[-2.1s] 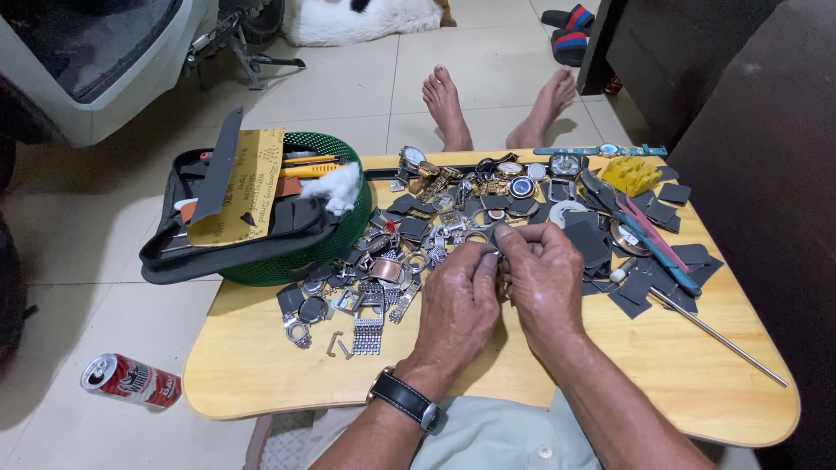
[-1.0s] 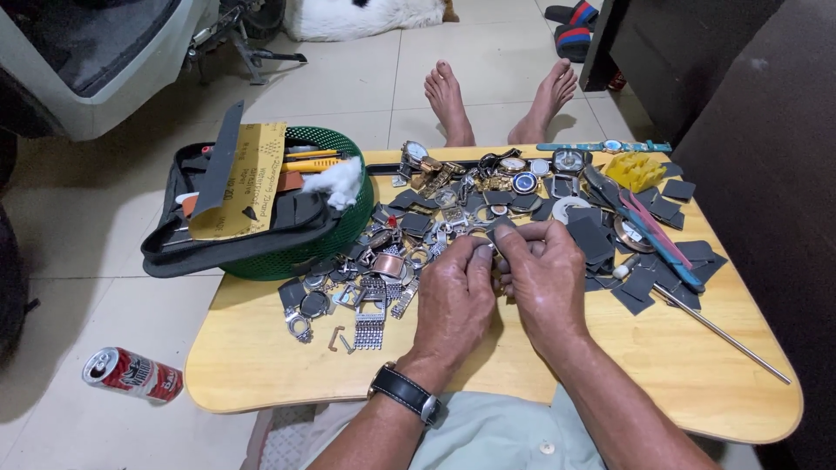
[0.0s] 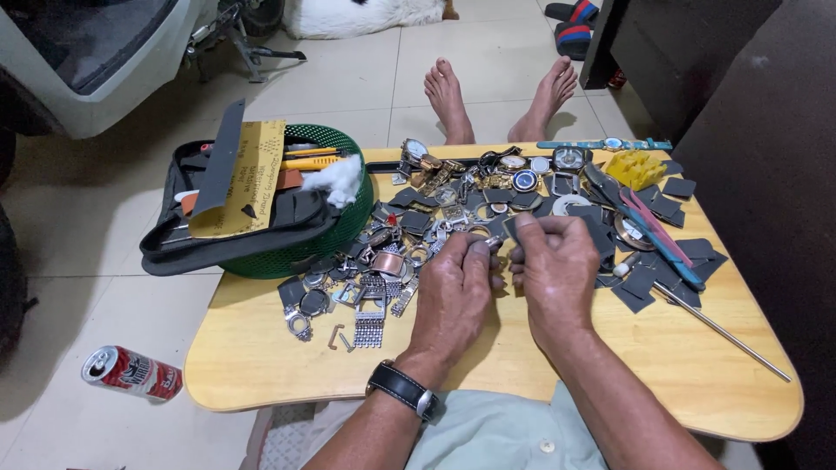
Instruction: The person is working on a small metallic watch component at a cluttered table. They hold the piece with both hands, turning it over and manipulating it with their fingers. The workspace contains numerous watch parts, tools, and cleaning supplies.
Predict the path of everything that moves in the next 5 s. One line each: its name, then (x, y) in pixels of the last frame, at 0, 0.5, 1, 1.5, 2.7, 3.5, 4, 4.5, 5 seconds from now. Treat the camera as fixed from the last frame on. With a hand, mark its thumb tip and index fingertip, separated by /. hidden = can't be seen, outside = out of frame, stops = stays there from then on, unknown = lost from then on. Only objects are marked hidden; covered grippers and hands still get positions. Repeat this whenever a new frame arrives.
small dark gray sandpaper piece: (513, 227) (500, 230) (498, 230) (498, 230) (497, 226) (498, 228) (496, 229) (493, 232) (502, 238)
right hand: (522, 219)/(532, 222) (505, 232)/(513, 227) (502, 236)/(508, 229) (500, 230)/(508, 226) (500, 225)/(510, 221) (499, 231)/(504, 226) (497, 239)/(499, 233) (499, 230)/(499, 226) (506, 230)/(497, 229)

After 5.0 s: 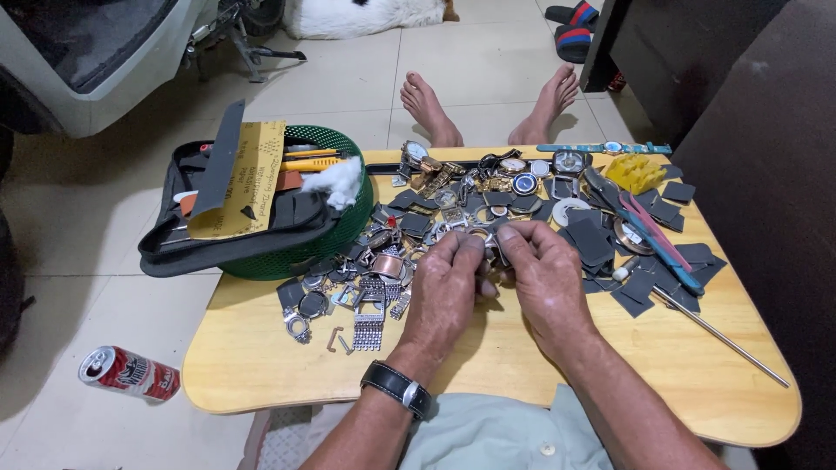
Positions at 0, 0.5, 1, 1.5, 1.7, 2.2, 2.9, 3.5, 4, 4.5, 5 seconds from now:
round silver watch case: (487, 248) (481, 245) (492, 251) (492, 252) (487, 249) (488, 249) (484, 251) (493, 250) (501, 257) stops
left hand: (478, 243)/(492, 263) (471, 237)/(490, 248) (476, 237)/(487, 250) (475, 244)/(484, 228) (469, 244)/(479, 239) (469, 243)/(482, 243) (469, 241)/(479, 246) (483, 241)/(490, 242) (494, 251)/(485, 231) (502, 261)/(502, 244) (494, 256)/(494, 242)
right hand: (504, 231)/(495, 231) (495, 233)/(486, 232) (508, 226)/(508, 216) (510, 225)/(511, 217) (500, 234)/(507, 222) (506, 229)/(512, 222) (493, 235)/(504, 225) (508, 221)/(510, 218) (508, 233)/(508, 227) (512, 228)/(517, 222) (511, 230)/(514, 220)

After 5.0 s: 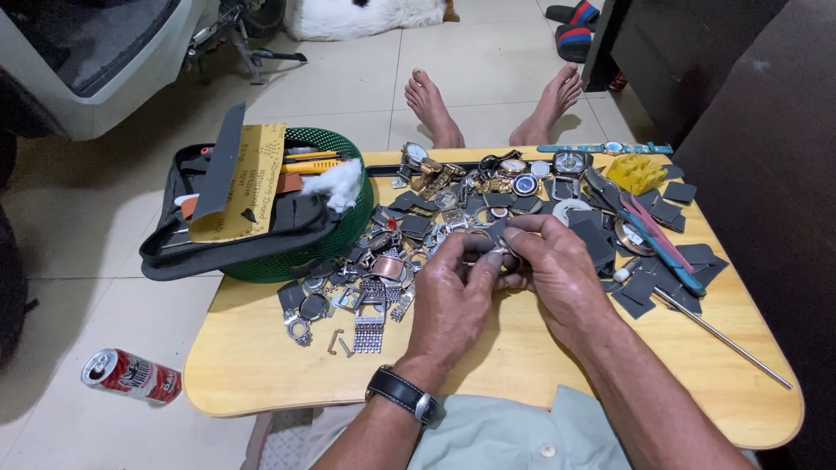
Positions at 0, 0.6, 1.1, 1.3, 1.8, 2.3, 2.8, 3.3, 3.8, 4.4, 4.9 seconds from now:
round silver watch case: (503, 257) (499, 262) (485, 253) (497, 260) (504, 265) (486, 253) (478, 248) (501, 258) (487, 253) (497, 255) (505, 260)
small dark gray sandpaper piece: (500, 234) (499, 236) (506, 254) (501, 235) (497, 236) (498, 232) (499, 240) (497, 234) (503, 236) (502, 240) (509, 237)
left hand: (491, 258)/(491, 244) (484, 254)/(492, 247) (469, 249)/(480, 246) (482, 251)/(493, 247) (494, 256)/(502, 248) (472, 244)/(478, 245) (465, 244)/(471, 242) (479, 241)/(488, 236) (472, 242)/(479, 237) (486, 253)/(501, 253) (494, 262)/(513, 260)

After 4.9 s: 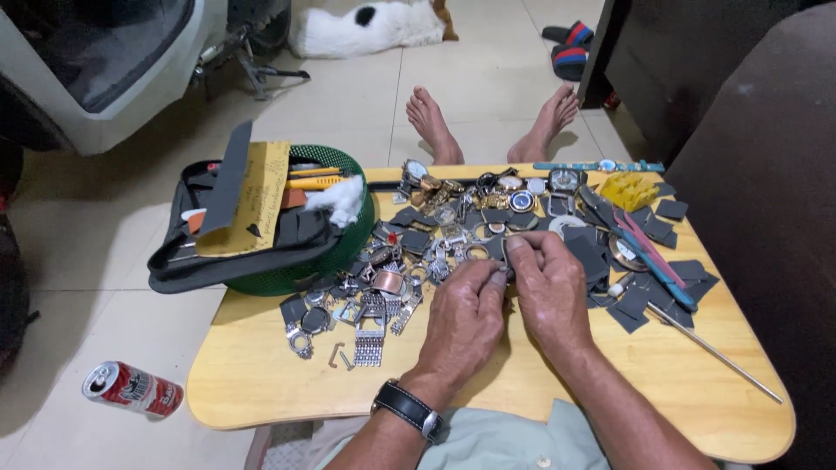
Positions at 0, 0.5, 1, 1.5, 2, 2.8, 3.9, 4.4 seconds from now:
right hand: (510, 245)/(509, 243) (509, 247)/(508, 243) (517, 248)/(515, 248) (516, 247)/(513, 251) (517, 242)/(516, 247) (527, 235)/(527, 239) (518, 244)/(519, 246) (521, 246)/(522, 251)

